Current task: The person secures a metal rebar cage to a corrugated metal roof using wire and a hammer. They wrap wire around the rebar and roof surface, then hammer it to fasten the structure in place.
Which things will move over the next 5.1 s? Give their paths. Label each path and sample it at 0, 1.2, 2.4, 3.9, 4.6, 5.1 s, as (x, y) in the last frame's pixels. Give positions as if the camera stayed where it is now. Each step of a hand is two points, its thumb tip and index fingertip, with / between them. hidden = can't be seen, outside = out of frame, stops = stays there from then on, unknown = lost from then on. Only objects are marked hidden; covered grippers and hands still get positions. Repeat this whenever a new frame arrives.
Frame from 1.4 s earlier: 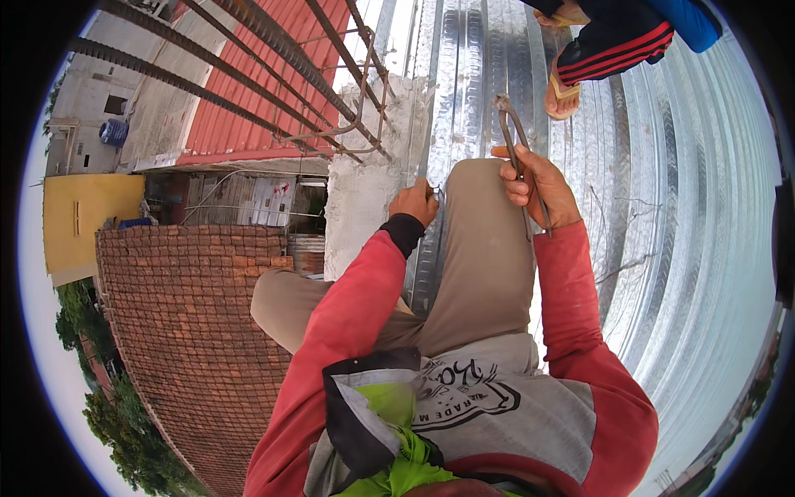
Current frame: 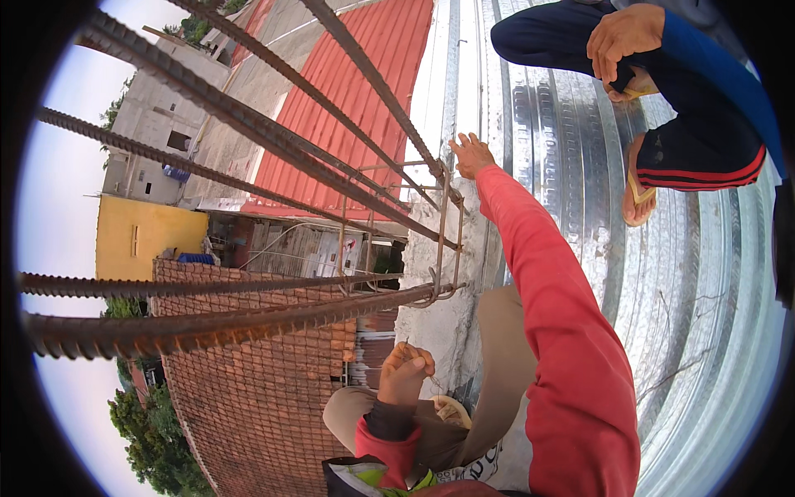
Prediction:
small bunch of wire offcuts: hidden hidden (443, 348) (422, 390) (425, 372) (425, 373)
left hand: (419, 363)/(413, 361) (423, 350)/(421, 349) (429, 330)/(441, 330) (410, 384)/(422, 383) (414, 365)/(426, 366) (417, 364)/(428, 365)
right hand: (462, 162)/(453, 142) (473, 153)/(475, 154) (473, 378)/(468, 365) (649, 369)/(673, 387) (671, 397)/(684, 399) (645, 377)/(648, 377)

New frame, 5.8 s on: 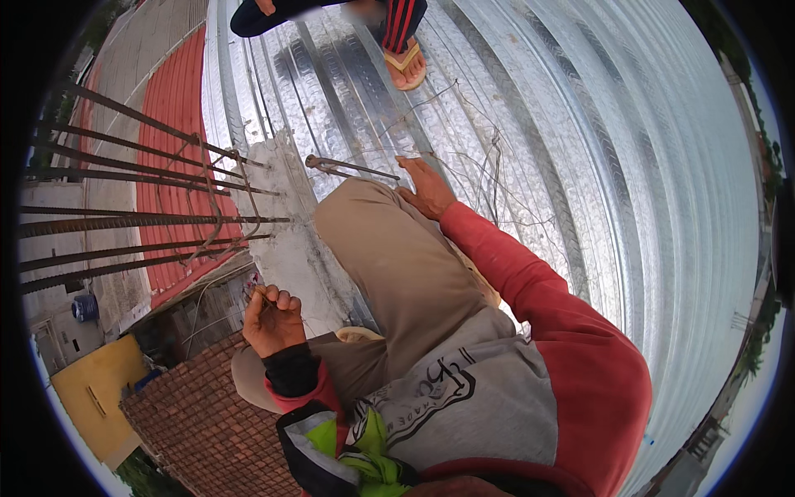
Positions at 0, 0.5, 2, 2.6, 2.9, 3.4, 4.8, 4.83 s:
metal pincers: (345, 168) (361, 178) (545, 110) (533, 134) (529, 188) (526, 188) (614, 188) (618, 183)
bundle of long tie wire: (494, 180) (494, 180) (494, 180) (516, 202) (512, 238) (519, 265) (582, 276) (584, 270)
small bunch of wire offcuts: (263, 301) (259, 295) (261, 288) (267, 286) (265, 290) (254, 299) (273, 282) (272, 281)
left hand: (254, 293)/(261, 288) (253, 295)/(260, 289) (251, 295)/(258, 288) (259, 285)/(267, 281) (255, 291)/(263, 286) (249, 300)/(256, 291) (261, 284)/(270, 273) (261, 283)/(270, 272)
right hand: (407, 186)/(406, 156) (381, 189)/(382, 174) (529, 125)/(530, 115) (536, 153)/(537, 152) (525, 199)/(531, 208) (526, 214)/(536, 205) (607, 218)/(614, 215) (612, 212)/(619, 207)

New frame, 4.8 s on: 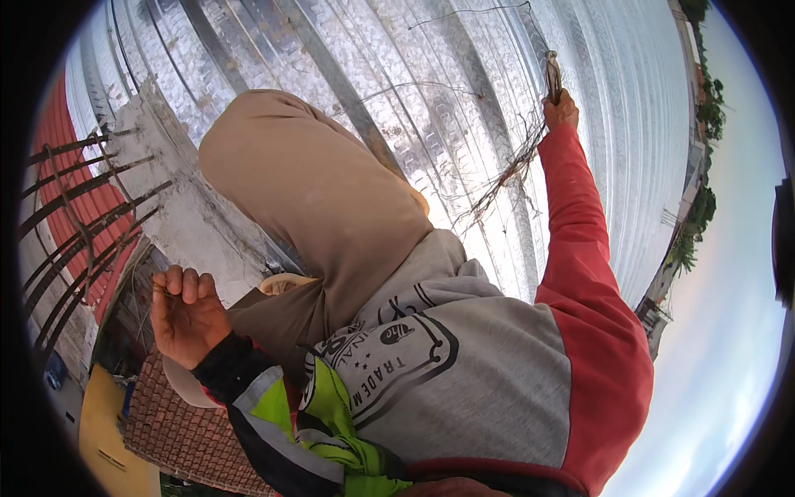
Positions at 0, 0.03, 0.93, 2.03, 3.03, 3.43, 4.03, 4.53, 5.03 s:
metal pincers: (553, 78) (557, 74) (500, 177) (545, 216) (667, 375) (649, 418) (632, 456) (621, 481) (591, 478)
bundle of long tie wire: (515, 168) (517, 162) (480, 201) (540, 243) (645, 381) (624, 422) (600, 463) (590, 487) (568, 480)
small bunch of wire offcuts: (166, 291) (166, 290) (165, 302) (195, 252) hidden hidden (720, 284) (695, 331) (657, 380)
left hand: (156, 300)/(159, 281) (155, 299)/(159, 281) (159, 315)/(159, 291) (189, 245)/(199, 244) unknown
right hand: (541, 108)/(548, 105) (547, 102)/(554, 98) (494, 199)/(509, 198) (541, 245)/(557, 237) (655, 400)/(671, 390) (636, 436)/(650, 428) (616, 476)/(627, 471) outside (578, 494)/(587, 493)

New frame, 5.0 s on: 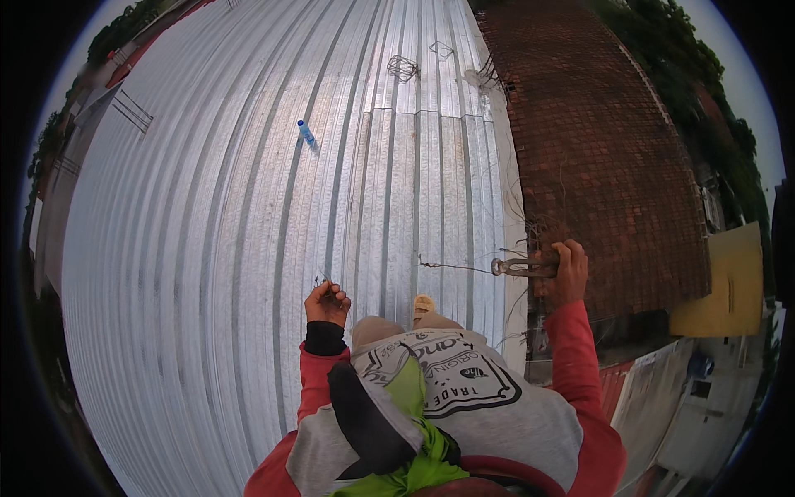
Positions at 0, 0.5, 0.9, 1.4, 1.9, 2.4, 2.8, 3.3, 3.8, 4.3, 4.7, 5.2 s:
metal pincers: (524, 267) (473, 155) (461, 98) (448, 52) (436, 28) (438, 21) (446, 33) (439, 40) (432, 38) (432, 2) outside outside
bundle of long tie wire: (537, 252) (500, 174) (493, 134) (472, 88) (460, 62) (457, 58) (460, 69) (446, 72) (444, 65) (440, 60) (440, 60) hidden
small bunch of wire offcuts: (327, 293) (311, 198) (292, 82) (318, 36) (342, 19) outside outside outside outside outside outside outside
left hand: (324, 285)/(326, 287) (307, 192)/(309, 192) (291, 78)/(292, 79) (316, 35)/(318, 34) (341, 16)/(342, 17) outside outside outside outside outside outside outside
right hand: (556, 267)/(556, 246) (506, 155)/(497, 133) (488, 102)/(482, 80) (471, 56)/(467, 43) (455, 30)/(452, 19) (454, 25)/(453, 17) (458, 38)/(459, 32) (447, 44)/(446, 43) (438, 39)/(436, 41) (434, 5)/(432, 1) outside outside

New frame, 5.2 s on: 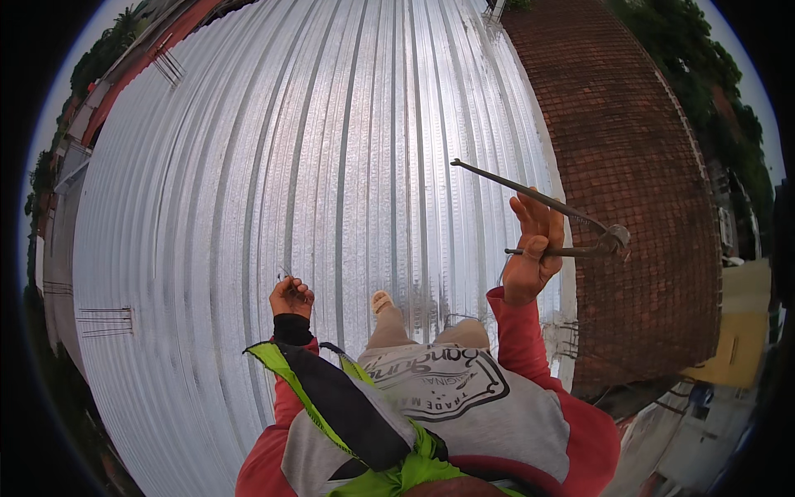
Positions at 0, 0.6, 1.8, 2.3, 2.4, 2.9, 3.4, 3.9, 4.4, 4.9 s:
metal pincers: (559, 227) (468, 80) outside outside outside outside outside outside outside outside
small bunch of wire offcuts: (289, 285) (268, 200) outside outside outside outside outside outside outside outside
left hand: (287, 281)/(288, 281) (266, 196)/(267, 197) outside outside outside outside outside outside outside outside
right hand: (545, 238)/(552, 197) (482, 99)/(463, 86) outside outside outside outside outside outside outside outside

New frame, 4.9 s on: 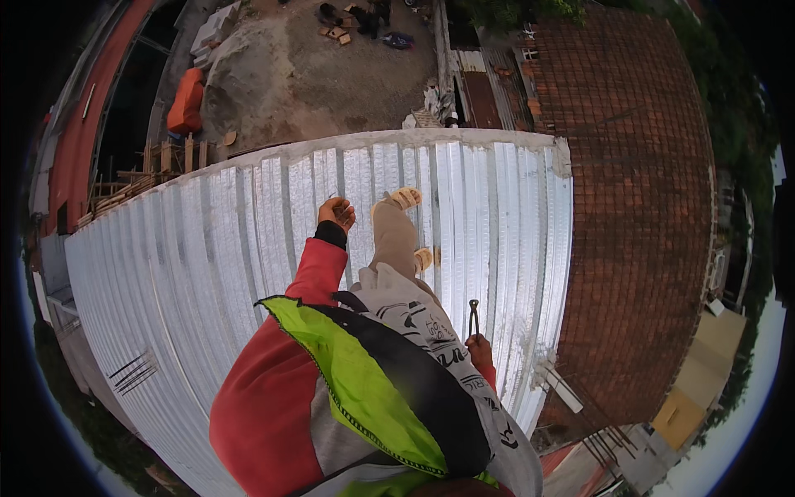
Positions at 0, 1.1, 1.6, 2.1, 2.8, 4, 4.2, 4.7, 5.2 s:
metal pincers: (473, 323) (464, 309) (437, 326) (382, 368) (395, 396) (376, 474) (379, 482) outside outside
left hand: (336, 198)/(339, 200) (363, 114)/(362, 114) (381, 195)/(377, 191) (506, 230)/(501, 231) (513, 341)/(514, 336) (441, 457)/(438, 455) (432, 474)/(433, 470) outside (456, 492)/(460, 489)
right hand: (471, 340)/(468, 342) (454, 326)/(452, 327) (424, 333)/(421, 333) (374, 364)/(372, 360) (387, 388)/(387, 385) (376, 473)/(375, 470) (370, 477)/(369, 474) (374, 494)/(373, 491) outside

